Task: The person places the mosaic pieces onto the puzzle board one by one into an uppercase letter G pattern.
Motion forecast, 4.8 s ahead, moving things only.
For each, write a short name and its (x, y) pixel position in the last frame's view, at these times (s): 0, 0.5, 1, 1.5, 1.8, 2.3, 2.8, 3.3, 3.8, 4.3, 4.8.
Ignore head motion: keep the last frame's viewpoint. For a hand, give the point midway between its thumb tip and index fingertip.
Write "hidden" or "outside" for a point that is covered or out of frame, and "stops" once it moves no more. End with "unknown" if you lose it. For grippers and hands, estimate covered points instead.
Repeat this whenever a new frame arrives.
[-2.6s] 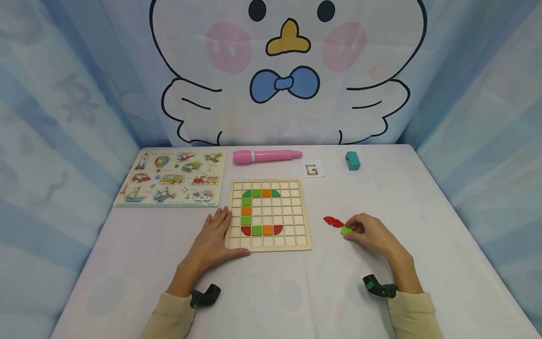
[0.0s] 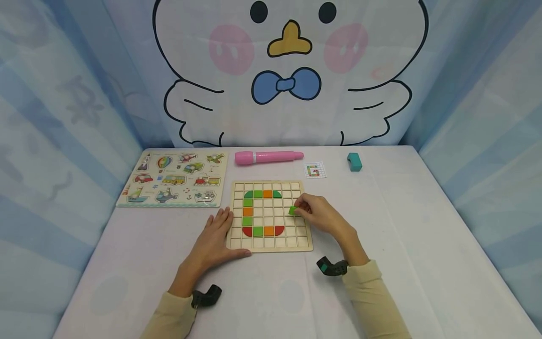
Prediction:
green square mosaic tile: (292, 211) (285, 214) (280, 218) stops
right hand: (296, 210) (288, 213) (283, 216) (281, 219) (281, 219) (288, 213) (302, 205) (316, 203) (326, 211) (329, 219) (325, 218)

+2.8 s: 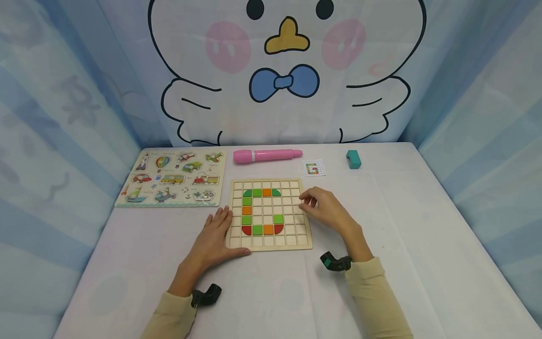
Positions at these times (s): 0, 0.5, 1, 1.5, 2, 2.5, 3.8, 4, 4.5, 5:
red quarter-circle mosaic tile: (331, 219) (331, 219) (331, 219) (329, 217) (326, 214) (311, 206) (278, 209) stops
right hand: (301, 203) (315, 201) (325, 209) (328, 217) (325, 216) (312, 209) (280, 209) (280, 209) (279, 209) (283, 205)

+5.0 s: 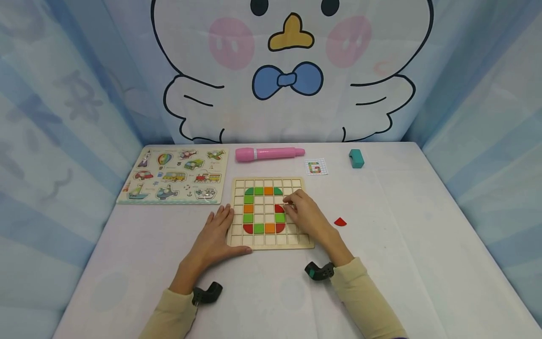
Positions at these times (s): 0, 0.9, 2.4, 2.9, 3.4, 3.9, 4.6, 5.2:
red quarter-circle mosaic tile: (340, 222) hidden (338, 217) (336, 216) (327, 206) (320, 204) (299, 200) (281, 201)
right hand: (285, 204) (312, 201) (336, 219) (335, 220) (326, 208) (319, 203) (299, 200) (283, 201)

